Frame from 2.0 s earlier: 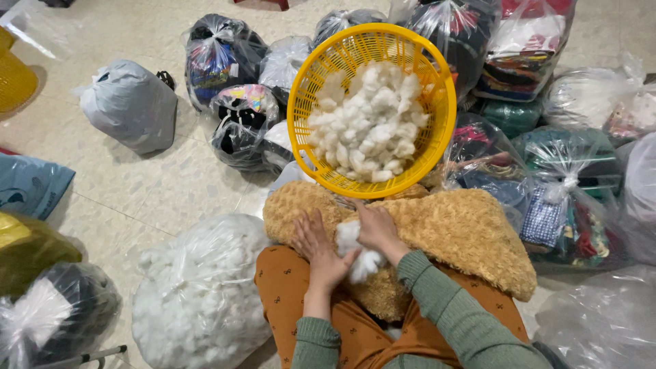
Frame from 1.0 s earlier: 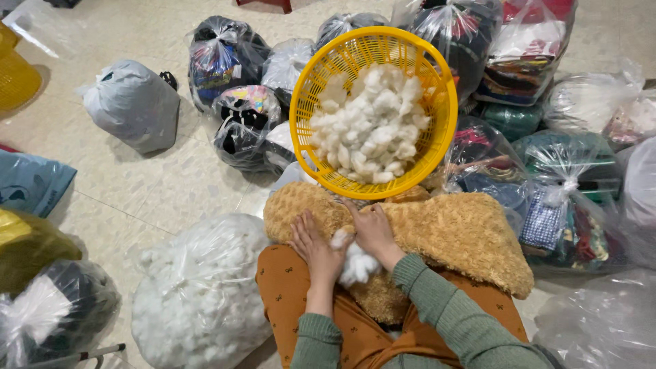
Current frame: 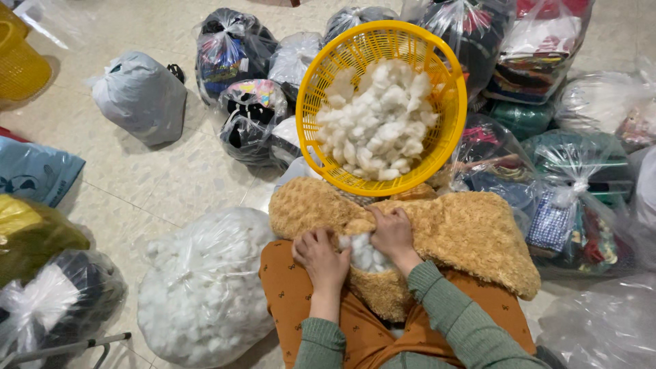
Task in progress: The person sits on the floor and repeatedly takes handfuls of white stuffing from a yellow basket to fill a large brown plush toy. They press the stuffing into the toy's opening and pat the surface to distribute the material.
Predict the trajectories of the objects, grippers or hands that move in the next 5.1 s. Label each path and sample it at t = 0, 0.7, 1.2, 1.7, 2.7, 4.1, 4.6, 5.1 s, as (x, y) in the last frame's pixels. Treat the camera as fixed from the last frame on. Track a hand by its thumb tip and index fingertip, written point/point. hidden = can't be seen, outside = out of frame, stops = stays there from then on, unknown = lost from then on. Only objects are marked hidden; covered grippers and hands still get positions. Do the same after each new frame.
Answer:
clump of white stuffing: (365, 252) (358, 255) (366, 253) (371, 254) (360, 258) (357, 256) (347, 249) (360, 253)
left hand: (350, 246)/(329, 232) (334, 246)/(326, 213) (350, 241)/(343, 234) (359, 256)/(351, 252) (321, 240)/(316, 206) (350, 256)/(324, 211) (327, 236)/(315, 206) (349, 246)/(308, 207)
right hand: (381, 229)/(369, 209) (353, 260)/(334, 204) (363, 237)/(355, 206) (370, 246)/(349, 206) (367, 269)/(340, 216) (370, 235)/(353, 200) (350, 251)/(348, 205) (366, 234)/(363, 198)

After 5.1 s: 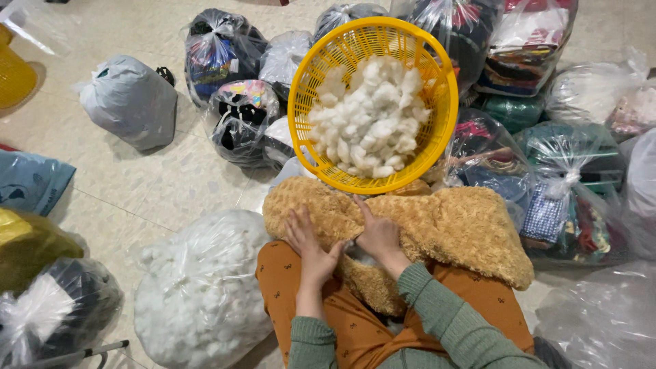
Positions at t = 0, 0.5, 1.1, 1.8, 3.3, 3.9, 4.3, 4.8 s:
left hand: (345, 244)/(303, 206) (317, 238)/(307, 207) (354, 243)/(322, 205) (343, 244)/(310, 205) (340, 228)/(326, 209) (350, 234)/(336, 213) (359, 244)/(330, 207) (325, 245)/(311, 206)
right hand: (362, 232)/(358, 196) (356, 248)/(341, 208) (382, 238)/(363, 202) (373, 248)/(369, 206) (366, 247)/(365, 201) (376, 234)/(371, 196) (371, 241)/(369, 205) (376, 237)/(372, 203)

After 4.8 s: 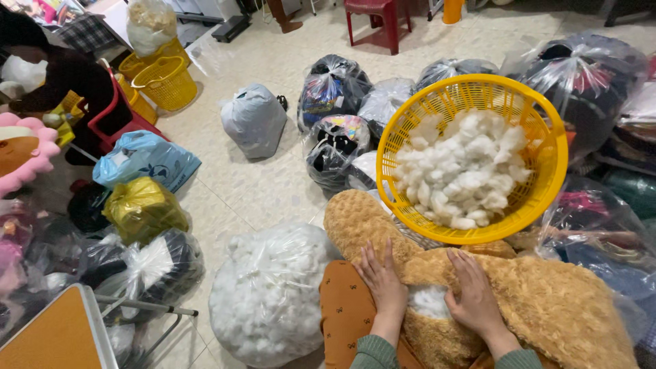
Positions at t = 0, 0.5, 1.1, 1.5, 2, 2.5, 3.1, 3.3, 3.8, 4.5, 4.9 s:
left hand: (392, 281)/(387, 239) (432, 297)/(418, 252) (390, 279)/(384, 239) (413, 291)/(400, 246) (434, 285)/(413, 245) (407, 283)/(395, 242) (439, 286)/(410, 245) (442, 288)/(407, 242) (416, 278)/(398, 237) (392, 278)/(391, 235) (415, 297)/(393, 245)
right hand: (449, 288)/(451, 250) (446, 289)/(450, 249) (451, 289)/(454, 252) (445, 288)/(453, 251) (441, 287)/(446, 253) (451, 288)/(449, 250) (440, 289)/(449, 248) (439, 298)/(446, 246) (443, 284)/(446, 247) stops

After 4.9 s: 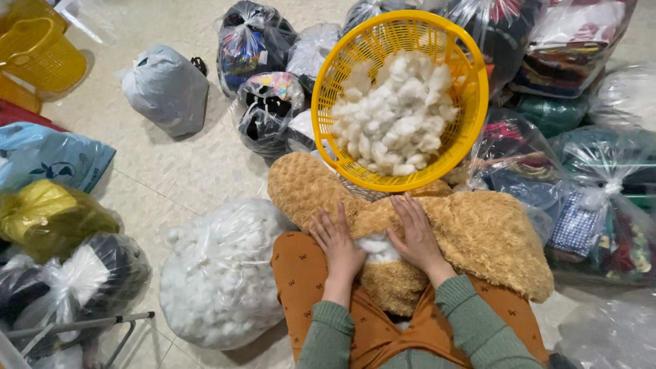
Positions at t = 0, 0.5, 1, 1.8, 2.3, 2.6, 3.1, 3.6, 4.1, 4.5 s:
left hand: (366, 247)/(338, 203) (346, 230)/(335, 191) (359, 236)/(327, 194) (362, 244)/(340, 202) (353, 223)/(333, 188) (356, 243)/(336, 198) (333, 215)/(326, 180) (334, 227)/(336, 187) (352, 239)/(331, 195) (334, 224)/(322, 186)

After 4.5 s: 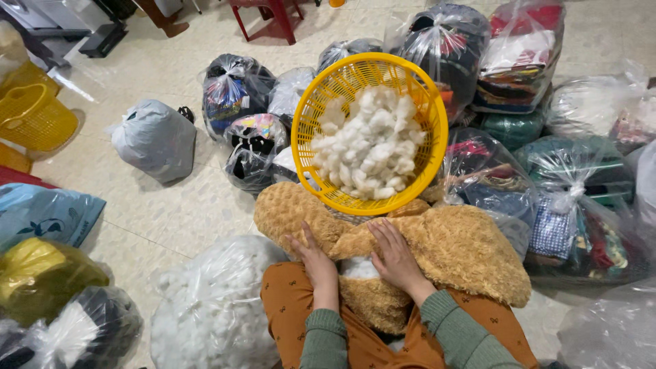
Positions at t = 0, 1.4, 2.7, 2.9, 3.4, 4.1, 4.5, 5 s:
left hand: (316, 255)/(300, 220) (357, 265)/(333, 226) (357, 249)/(323, 217) (342, 252)/(314, 220) (319, 265)/(308, 227) (357, 268)/(325, 228) (347, 266)/(308, 230) (315, 240)/(313, 210)

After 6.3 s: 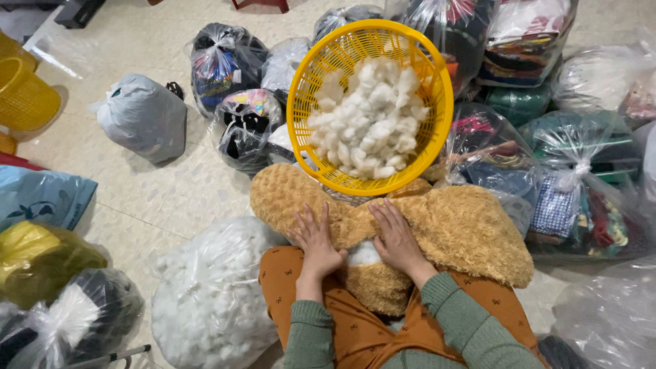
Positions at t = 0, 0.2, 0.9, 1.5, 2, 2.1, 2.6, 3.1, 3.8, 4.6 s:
large brown plush toy: (400, 229) (400, 228) (401, 229) (392, 228) (386, 228) (387, 226) (366, 218) stops
handful of white stuffing: hidden hidden hidden hidden hidden hidden hidden hidden (394, 78) (379, 108)
left hand: (345, 252)/(325, 203) (322, 239)/(323, 198) (339, 229)/(309, 204) (362, 230)/(355, 210) (363, 225)/(355, 207) (365, 223)/(356, 205) (359, 191)/(357, 168) (370, 185)/(365, 164) (382, 205)/(380, 191) (362, 174)/(341, 150)
right hand: (376, 236)/(372, 205) (374, 236)/(371, 205) (376, 235)/(373, 203) (374, 232)/(371, 200) (370, 226)/(374, 191) (368, 220)/(374, 183) (386, 169)/(389, 134) (387, 127)/(381, 92) (380, 79)/(376, 78) (387, 121)/(392, 102)

